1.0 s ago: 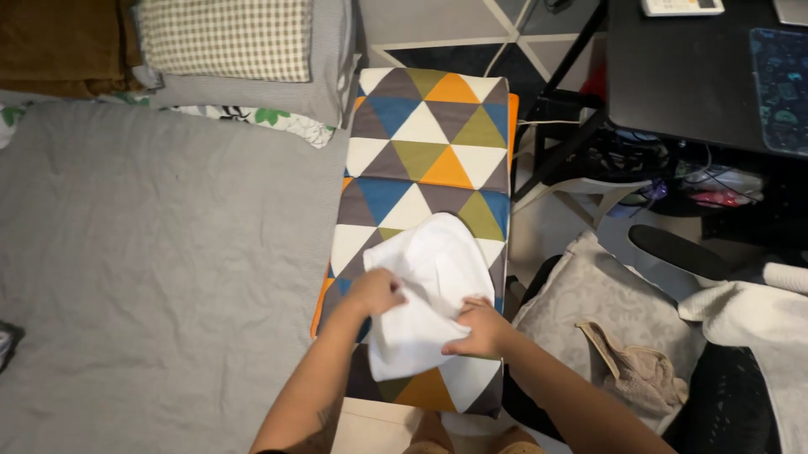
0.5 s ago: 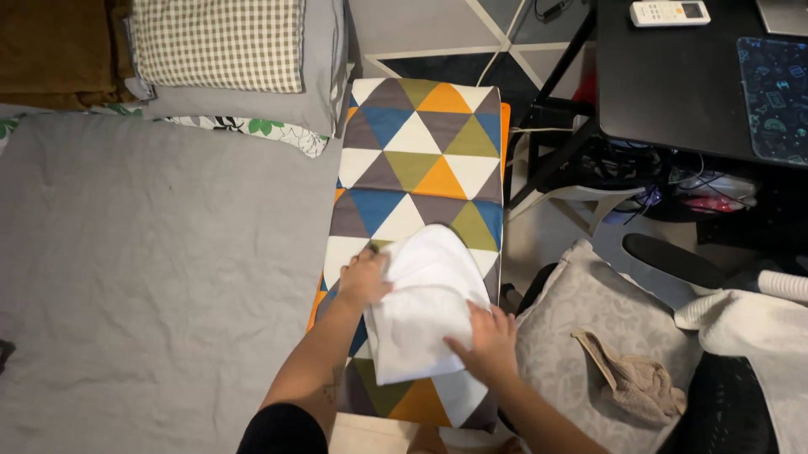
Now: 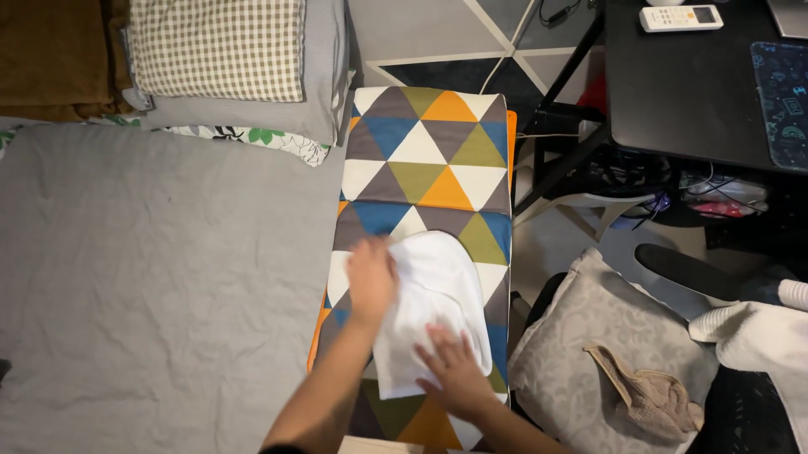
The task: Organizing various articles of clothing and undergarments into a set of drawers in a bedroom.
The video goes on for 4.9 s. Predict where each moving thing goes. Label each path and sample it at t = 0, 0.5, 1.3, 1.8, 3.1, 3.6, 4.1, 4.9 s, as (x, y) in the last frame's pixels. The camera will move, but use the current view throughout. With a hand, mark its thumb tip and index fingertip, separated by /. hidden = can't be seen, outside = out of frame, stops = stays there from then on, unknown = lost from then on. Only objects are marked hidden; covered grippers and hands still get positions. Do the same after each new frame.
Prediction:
white cloth: (429, 313) (426, 311) (414, 278) (416, 281) (401, 292) stops
beige washcloth: (648, 396) (648, 396) (648, 396) (648, 396) (656, 349) (438, 406) (416, 380) (411, 363)
left hand: (392, 264)/(390, 244) (384, 309)/(398, 289) (367, 279)/(366, 284) (441, 283)/(425, 250) (631, 341)/(618, 323) outside (351, 418)/(356, 414) (345, 354)/(338, 351)
right hand: (416, 388)/(415, 348) (471, 348)/(452, 321) (459, 260)/(454, 274) (580, 311)/(566, 307) (666, 345)/(631, 311) (530, 397)/(522, 394) (490, 392)/(486, 389) (462, 328)/(480, 314)

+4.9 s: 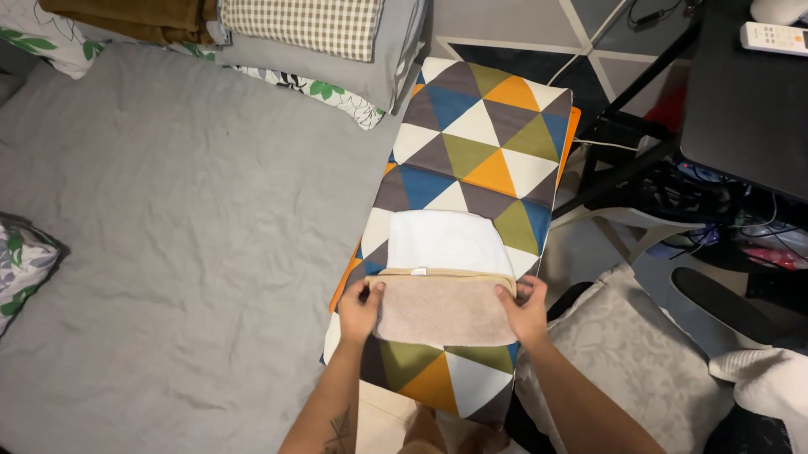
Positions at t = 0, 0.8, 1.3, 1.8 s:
white cloth: (447, 243) (447, 243) (447, 243) (451, 272)
beige washcloth: (444, 309) (442, 340) (447, 282) (448, 237)
left hand: (387, 287)/(380, 285) (394, 334)/(391, 329) (385, 263)/(388, 266) (416, 231)/(397, 237)
right hand: (498, 289)/(516, 282) (449, 341)/(445, 325) (502, 271)/(506, 267) (487, 239)/(504, 246)

